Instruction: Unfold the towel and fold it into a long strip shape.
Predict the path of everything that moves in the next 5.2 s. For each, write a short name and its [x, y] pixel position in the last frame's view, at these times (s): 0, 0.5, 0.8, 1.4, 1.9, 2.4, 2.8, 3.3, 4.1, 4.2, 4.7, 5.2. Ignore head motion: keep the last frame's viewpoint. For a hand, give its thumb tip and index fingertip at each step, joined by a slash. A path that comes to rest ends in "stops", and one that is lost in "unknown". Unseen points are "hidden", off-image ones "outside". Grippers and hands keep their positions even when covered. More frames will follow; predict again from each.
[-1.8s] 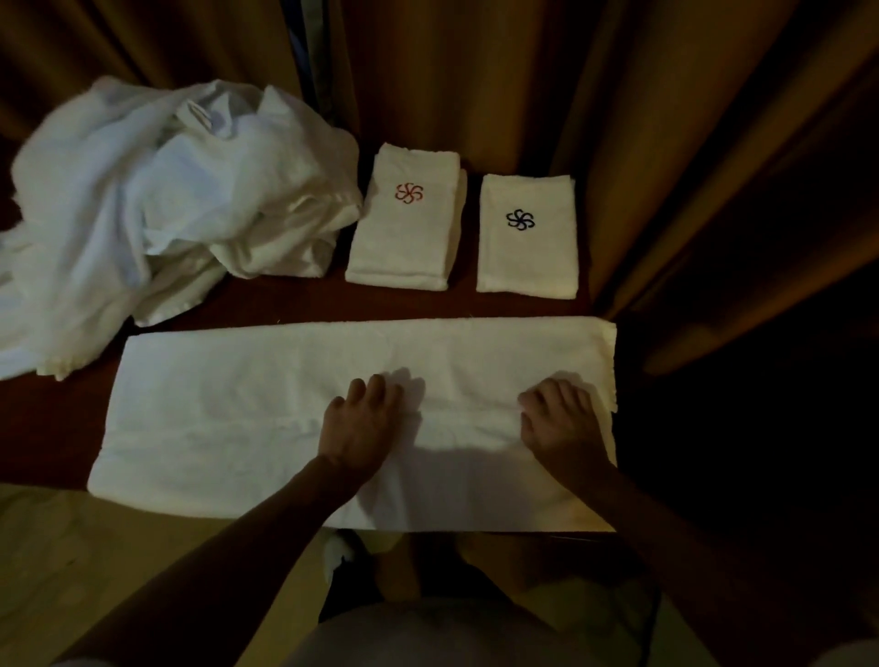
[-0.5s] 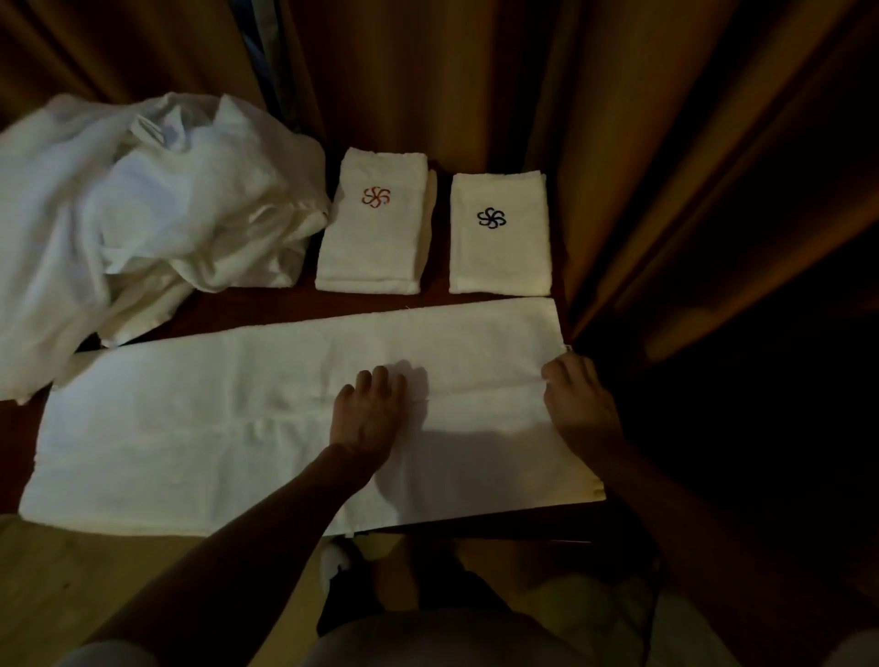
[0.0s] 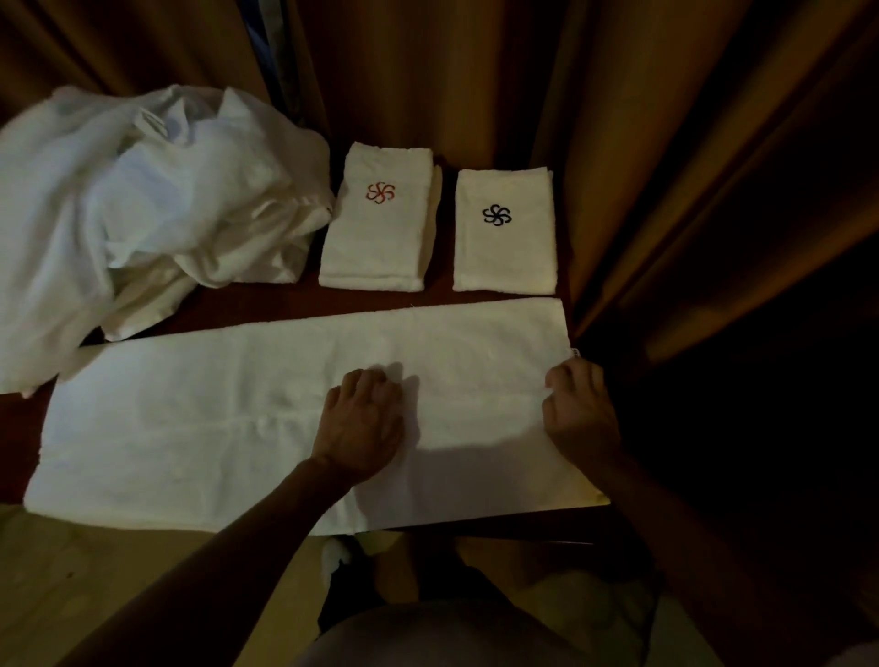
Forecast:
plain white towel: [323, 417] [317, 419] [317, 421] [305, 392] [317, 387] [331, 386] [328, 379] [332, 375] [320, 378] [323, 375] [339, 368] [344, 353]
left hand: [401, 417]/[393, 391] [479, 515]/[468, 442] [463, 500]/[463, 457] [359, 408]/[356, 379] [297, 441]/[303, 409] [117, 466]/[118, 455] [69, 438]/[89, 439] [65, 442]/[73, 434] [337, 373]/[332, 364] [401, 368]/[396, 354] [480, 341]/[476, 327] [475, 316]/[469, 317]
right hand: [563, 387]/[561, 387] [537, 515]/[535, 447] [565, 523]/[545, 466] [541, 367]/[541, 363] [366, 408]/[363, 381] [375, 371]/[385, 361] [379, 365]/[387, 364] [384, 365]/[391, 364] [457, 366]/[461, 347] [492, 364]/[504, 351] [542, 327]/[546, 324] [560, 309]/[566, 309]

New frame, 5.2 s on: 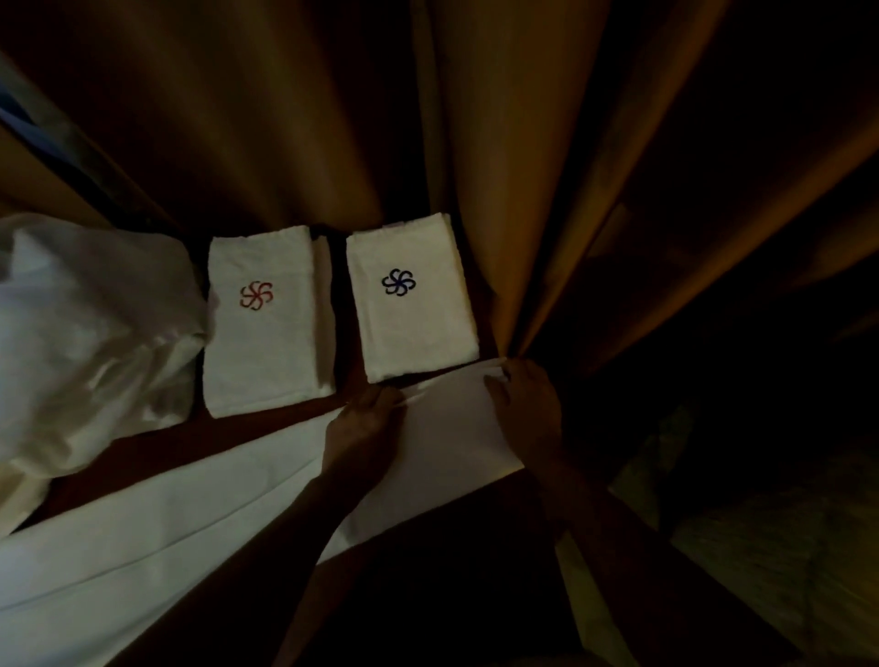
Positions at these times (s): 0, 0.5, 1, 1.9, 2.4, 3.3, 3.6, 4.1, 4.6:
plain white towel: [254, 512] [251, 512] [249, 529] [240, 534] [237, 537] [235, 537] [255, 541] [248, 543] [248, 544]
left hand: [398, 416]/[395, 411] [392, 407]/[377, 400] [372, 441]/[363, 429] [321, 458]/[312, 459] [296, 468]/[283, 463] [271, 479]/[257, 484] [221, 508]/[225, 504] [192, 511]/[189, 508] [162, 523]/[146, 527]
right hand: [490, 376]/[498, 371] [502, 366]/[508, 362] [500, 383]/[513, 374] [393, 430]/[394, 424] [391, 423]/[412, 418] [282, 474]/[312, 454] [313, 473]/[334, 459] [271, 472]/[296, 465] [278, 476]/[300, 465]

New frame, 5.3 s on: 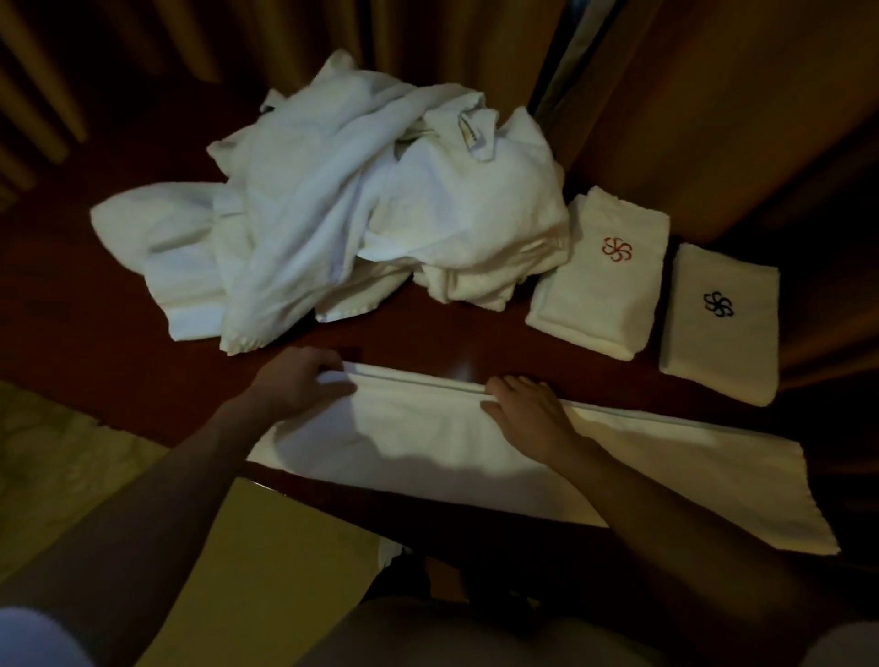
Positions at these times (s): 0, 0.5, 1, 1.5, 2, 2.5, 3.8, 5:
plain white towel: [529, 451] [515, 448] [516, 447] [515, 447] [535, 454] [540, 455] [501, 447] [505, 451]
left hand: [353, 389]/[339, 387] [330, 355]/[315, 363] [403, 374]/[390, 363] [479, 397]/[464, 383] [664, 450]/[646, 419] [654, 429]/[638, 410] [605, 400]/[597, 377] [493, 394]/[471, 376]
right hand: [482, 398]/[488, 390] [479, 389]/[492, 391] [503, 388]/[521, 399] [622, 419]/[637, 420] [692, 437]/[697, 435] [753, 436]/[768, 442] [638, 439]/[646, 416] [520, 426]/[530, 401]

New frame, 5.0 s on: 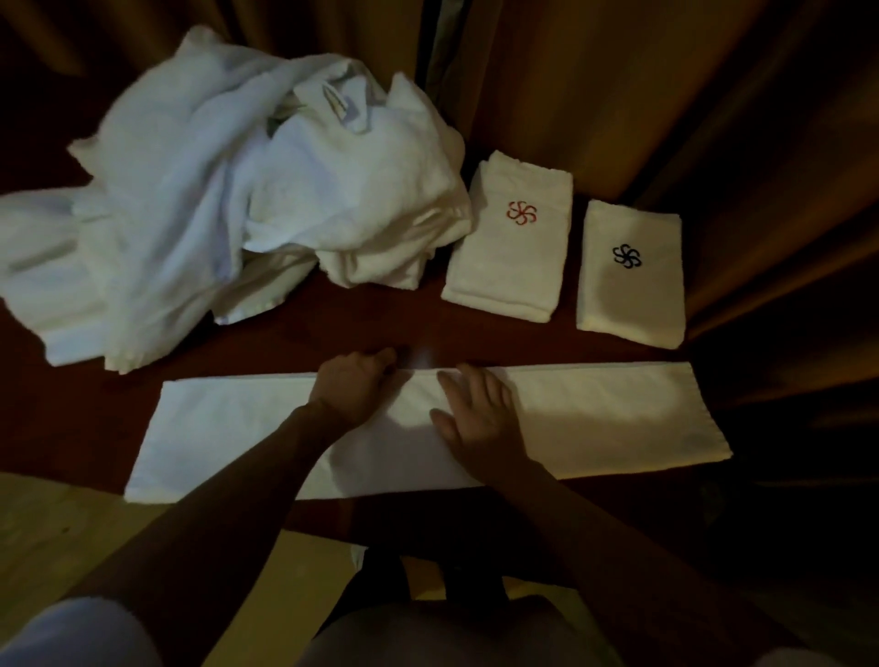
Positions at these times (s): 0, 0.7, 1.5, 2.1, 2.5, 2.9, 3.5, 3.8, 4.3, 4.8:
plain white towel: [426, 429] [419, 427] [400, 419] [437, 428] stops
left hand: [408, 373]/[391, 358] [329, 375]/[296, 378] [303, 390]/[290, 361] [633, 454]/[615, 409] [636, 443]/[623, 398] [555, 421]/[539, 380] [454, 401]/[450, 365] [422, 388]/[423, 359] [354, 405]/[354, 365] [269, 378]/[269, 349]
right hand: [443, 402]/[452, 375] [409, 406]/[416, 371] [469, 404]/[478, 379] [644, 433]/[647, 399] [637, 419]/[642, 390] [646, 419]/[646, 392] [546, 433]/[560, 399] [548, 435]/[560, 408] [431, 425]/[449, 391] [410, 427]/[429, 401]

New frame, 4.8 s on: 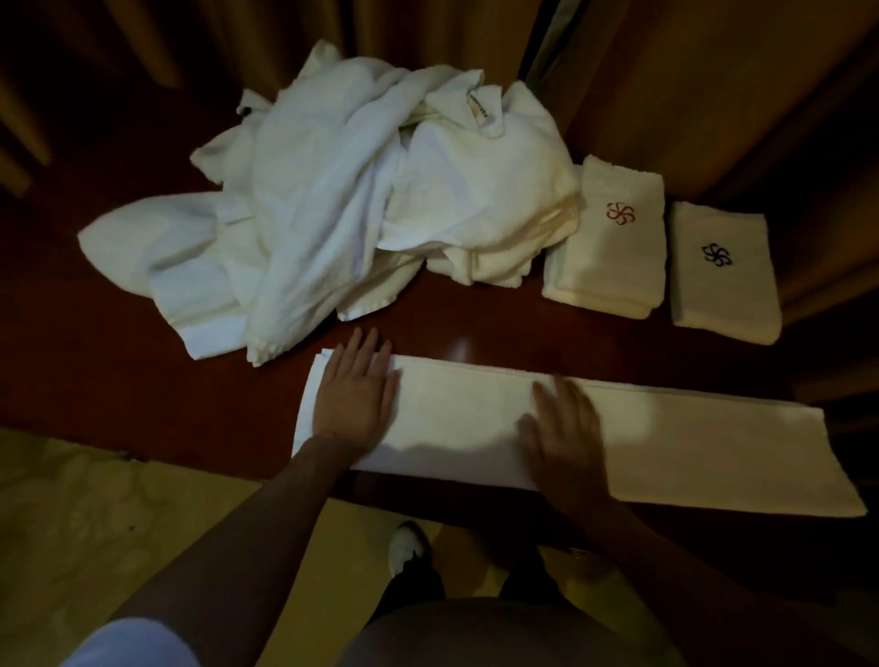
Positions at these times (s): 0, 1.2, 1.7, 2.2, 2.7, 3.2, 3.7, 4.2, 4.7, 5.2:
plain white towel: [556, 435] [533, 432] [534, 431] [549, 431] [551, 434] [527, 448] [544, 445] [597, 431] [636, 427] [641, 429]
left hand: [393, 372]/[384, 344] [321, 380]/[310, 393] [328, 375]/[309, 394] [326, 375]/[325, 377] [322, 377]/[323, 382] [332, 401]/[302, 390] [400, 414]/[386, 446] [441, 430]/[421, 404] [469, 428]/[435, 387] [462, 445]/[455, 388]
right hand: [529, 418]/[540, 394] [424, 438]/[434, 389] [434, 423]/[469, 391] [361, 368]/[375, 359] [364, 365]/[366, 341] [335, 363]/[327, 365] [353, 316]/[371, 331] [523, 341]/[520, 329] [598, 396]/[594, 365] [610, 398]/[606, 373]

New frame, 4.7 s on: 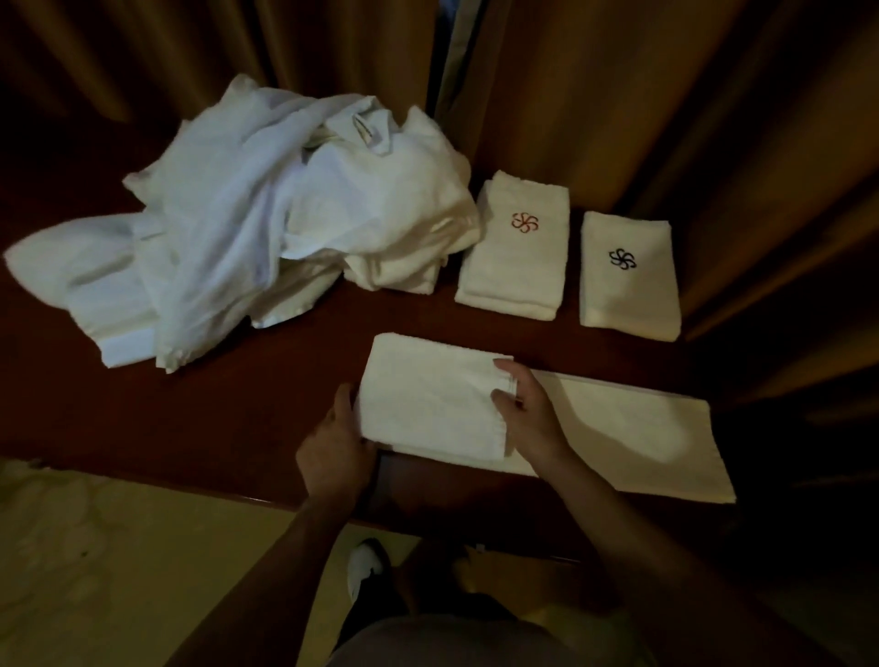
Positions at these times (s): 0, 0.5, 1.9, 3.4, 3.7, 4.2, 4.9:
plain white towel: [533, 419] [541, 422] [542, 420] [550, 426] [532, 423] [523, 420] [515, 427]
left hand: [377, 426]/[344, 387] [372, 443]/[364, 388] [436, 346]/[413, 362] [553, 435]/[540, 385] [554, 435]/[542, 387] [535, 429]/[525, 381] [541, 442]/[523, 394]
right hand: [494, 390]/[490, 361] [509, 393]/[507, 369] [528, 396]/[532, 375] [586, 399]/[594, 383] [683, 435]/[724, 447] [662, 449]/[677, 448] [674, 478]/[701, 479]

